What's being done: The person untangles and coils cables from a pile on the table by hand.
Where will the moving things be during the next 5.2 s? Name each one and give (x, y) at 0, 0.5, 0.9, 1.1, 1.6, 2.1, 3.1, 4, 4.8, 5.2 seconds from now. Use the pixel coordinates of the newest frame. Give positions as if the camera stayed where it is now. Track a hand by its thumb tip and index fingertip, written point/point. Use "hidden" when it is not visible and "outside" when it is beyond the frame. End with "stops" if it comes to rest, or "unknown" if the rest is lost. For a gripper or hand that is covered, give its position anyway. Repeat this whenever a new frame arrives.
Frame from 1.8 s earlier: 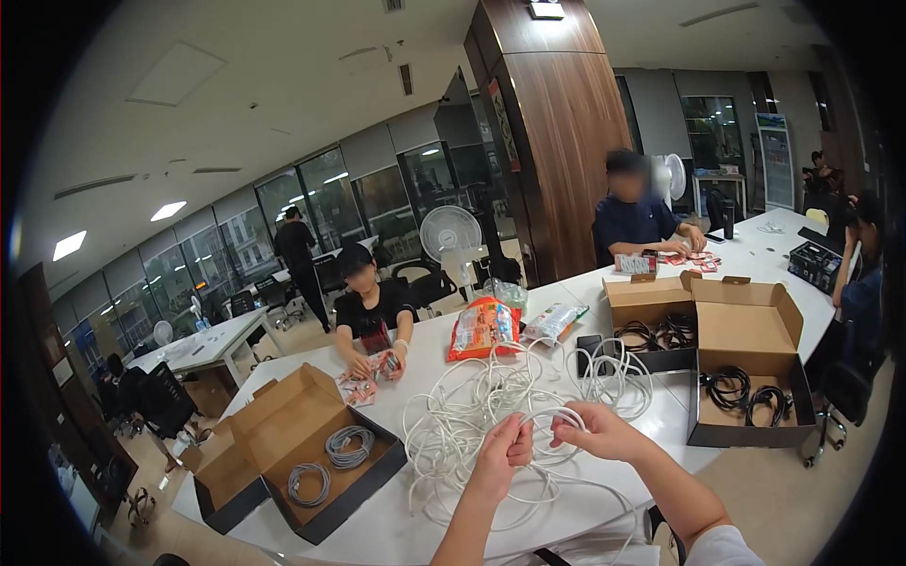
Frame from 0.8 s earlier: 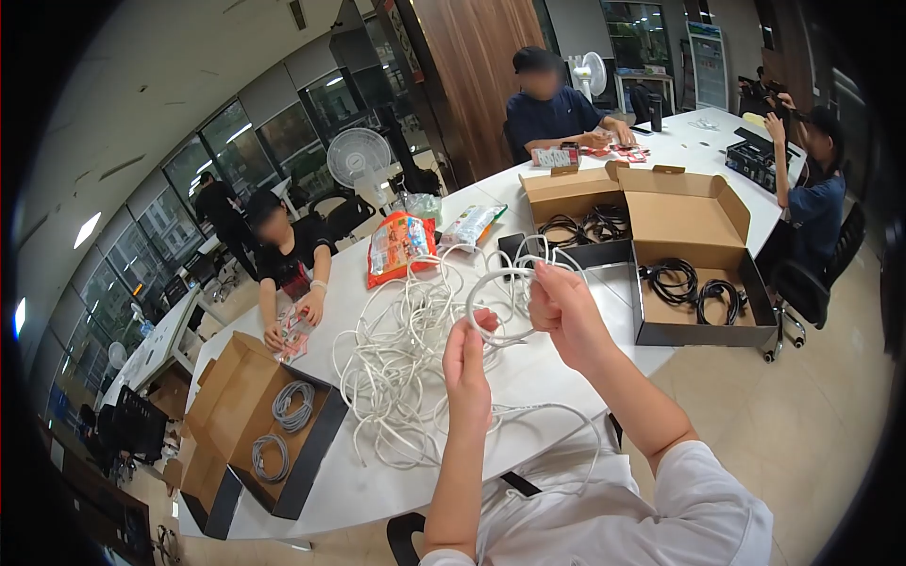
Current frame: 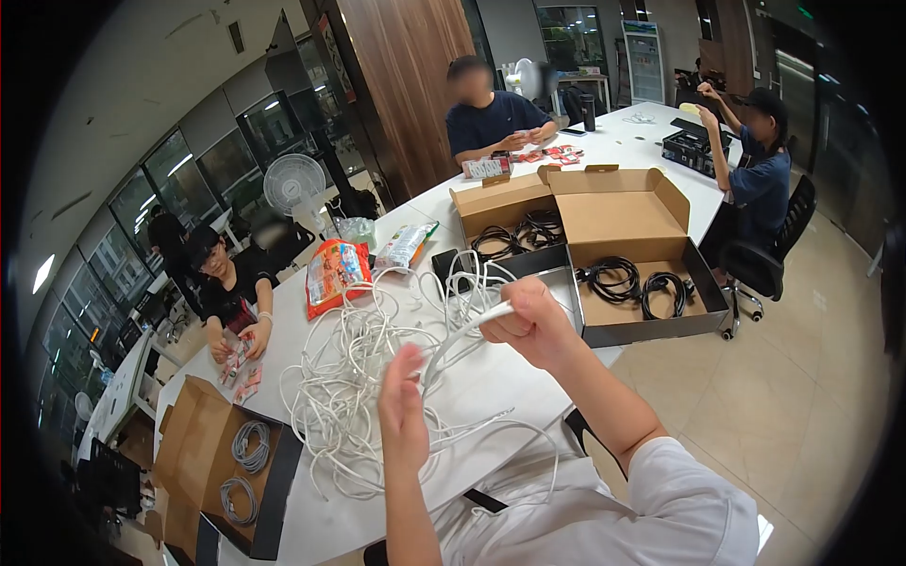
white coiled cable: (462, 340) (456, 399) (452, 426) (445, 422) (480, 428) (492, 437) (452, 438) (376, 419) (340, 406) (339, 420)
left hand: (413, 386)/(425, 367) (415, 370)/(439, 370) (415, 397)/(444, 406) (413, 402)/(427, 423) (454, 410)/(469, 431) (464, 419)/(480, 446) (423, 441)/(439, 462) (334, 458)/(361, 475) (307, 441)/(331, 457) (306, 459)/(332, 472)
right hand: (516, 297)/(535, 324) (475, 436)/(504, 411) (486, 462)/(505, 444) (484, 457)/(482, 442) (469, 408)/(466, 403) (484, 411)/(476, 399) (438, 431)/(430, 421) (495, 379)/(489, 384) (625, 343)/(610, 334) (532, 363)/(526, 346)

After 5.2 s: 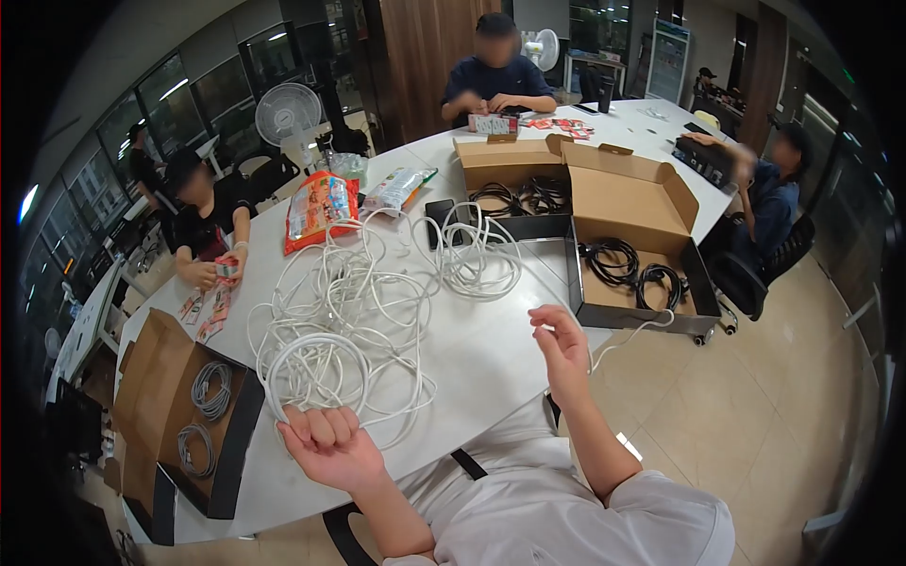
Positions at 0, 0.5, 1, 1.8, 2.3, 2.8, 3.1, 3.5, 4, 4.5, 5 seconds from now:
white coiled cable: (319, 376) (316, 418) (365, 420) (532, 428) (512, 398) (513, 375) (514, 394) (530, 453) (518, 432) (376, 356) (461, 394)
left hand: (277, 422)/(307, 438) (274, 471)/(311, 486) (320, 467)/(353, 485) (510, 434)/(514, 464) (497, 420)/(507, 442) (487, 397)/(500, 412) (496, 419)/(507, 428) (494, 464)/(506, 485) (496, 453)/(501, 470) (324, 379)/(349, 400) (393, 384)/(411, 420)
right hand: (536, 333)/(532, 314) (461, 375)/(447, 378) (471, 372)/(437, 381) (564, 397)/(556, 368) (535, 369)/(520, 336) (542, 335)/(526, 327) (543, 356)/(524, 344) (572, 414)/(548, 404) (549, 397)/(529, 387) (487, 479)/(453, 380) (513, 375)/(494, 350)

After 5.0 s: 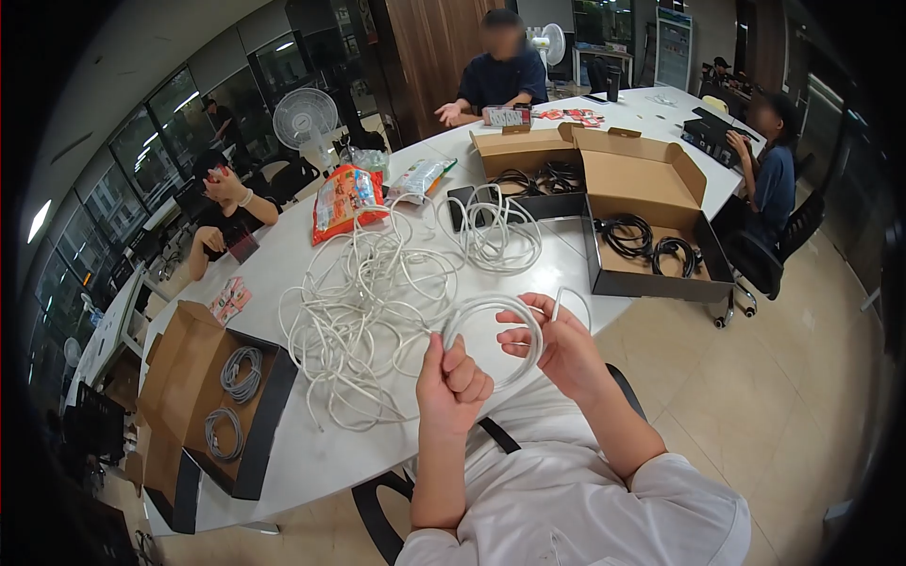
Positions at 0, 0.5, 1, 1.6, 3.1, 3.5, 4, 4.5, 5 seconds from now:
white coiled cable: (491, 340) (524, 368) (508, 384) (494, 381) (541, 364) (521, 319) (414, 270) (436, 289) (508, 305)
left hand: (428, 332)/(444, 366) (508, 353)/(507, 359) (537, 348)/(549, 335) (522, 328)/(540, 339) (476, 397)/(510, 388) (477, 337)/(487, 360) (375, 298)/(387, 315) (395, 317)/(410, 338) (462, 312)/(470, 338)
right hand: (539, 320)/(520, 300) (566, 366)/(552, 397) (506, 426)/(511, 443) (475, 431)/(482, 429) (586, 352)/(588, 383) (556, 304)/(555, 329) (511, 359)/(493, 326) (537, 334)/(533, 284) (560, 300)/(547, 276)

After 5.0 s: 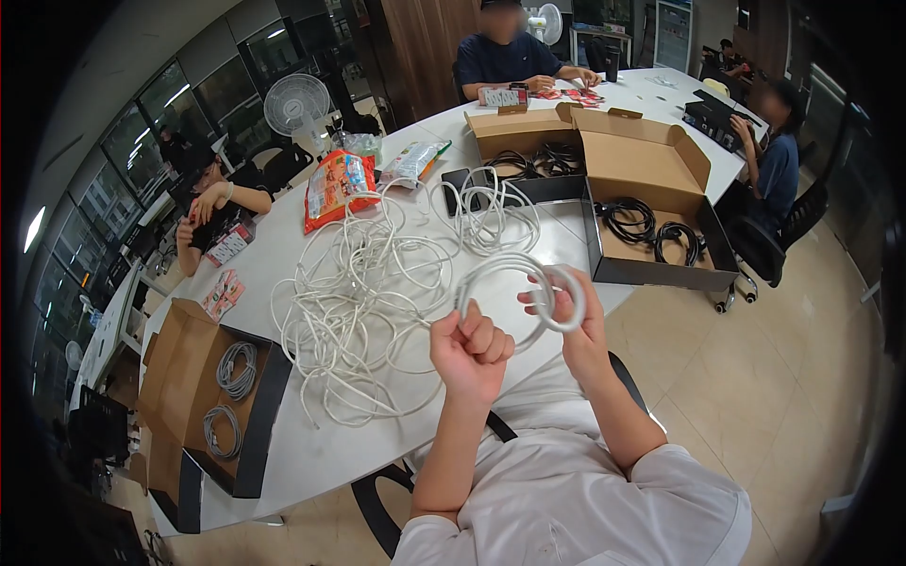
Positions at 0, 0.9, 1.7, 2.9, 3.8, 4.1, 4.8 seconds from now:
white coiled cable: (504, 300) (455, 299) (506, 301) (523, 304) (537, 314) (551, 316) (556, 319)
left hand: (454, 308)/(464, 335) (413, 313)/(427, 335) (466, 331)/(481, 356) (470, 315)/(476, 342) (500, 317)/(508, 346) (524, 324)/(528, 347) (553, 344)/(552, 355)
right hand: (560, 294)/(546, 268) (578, 323)/(560, 278) (532, 304)/(549, 291) (623, 236)/(627, 225) (546, 339)/(550, 250) (548, 335)/(539, 289) (537, 288)/(551, 275)

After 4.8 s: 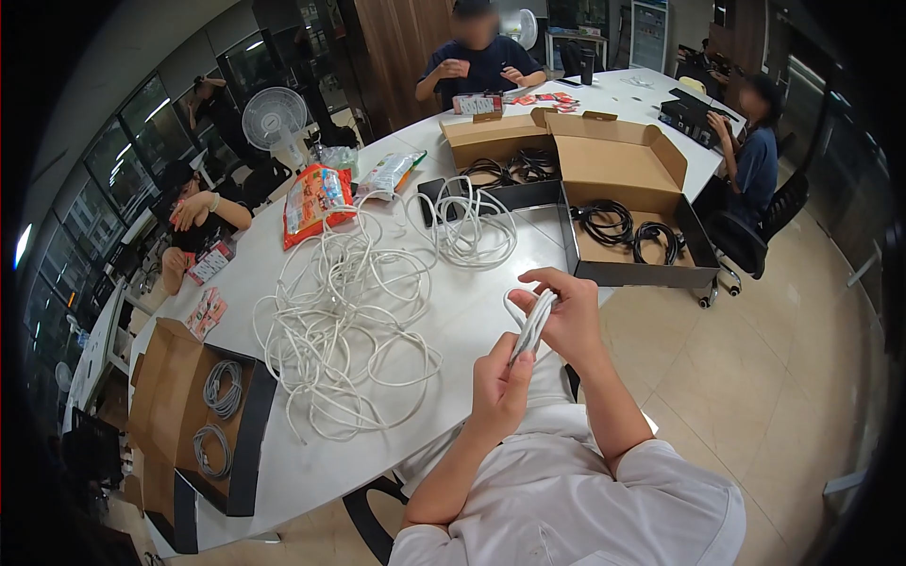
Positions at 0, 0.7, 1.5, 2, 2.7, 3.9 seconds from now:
white coiled cable: (532, 327) (537, 330) (554, 328) (551, 363) (546, 350) (520, 337)
left hand: (530, 352)/(530, 362) (507, 333)/(520, 361) (527, 330)/(530, 365) (521, 336)/(529, 363) (523, 337)/(524, 344) (527, 334)/(472, 288)
right hand: (512, 296)/(526, 283) (537, 329)/(523, 293) (571, 262)/(561, 274) (546, 341)/(547, 341) (534, 353)/(530, 327) (525, 338)/(517, 305)

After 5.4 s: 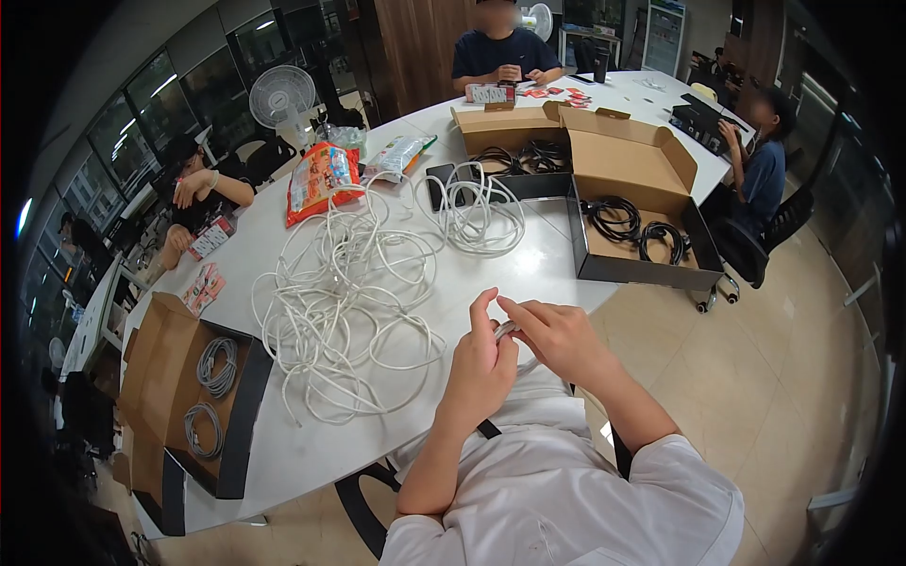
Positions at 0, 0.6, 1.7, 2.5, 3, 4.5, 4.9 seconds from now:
white coiled cable: (512, 335) (518, 321) (489, 347) (363, 315) (181, 400) hidden hidden
left hand: (501, 335)/(493, 295) (501, 336)/(497, 298) (333, 553)/(352, 548) (343, 350)/(340, 341) (184, 438)/(180, 434) (133, 439)/(123, 439) (202, 305)/(187, 288)
right hand: (515, 332)/(506, 301) (527, 311)/(526, 298) (495, 317)/(493, 309) (371, 299)/(368, 274) (368, 329)/(359, 318) (386, 340)/(378, 330) (423, 231)/(417, 205)

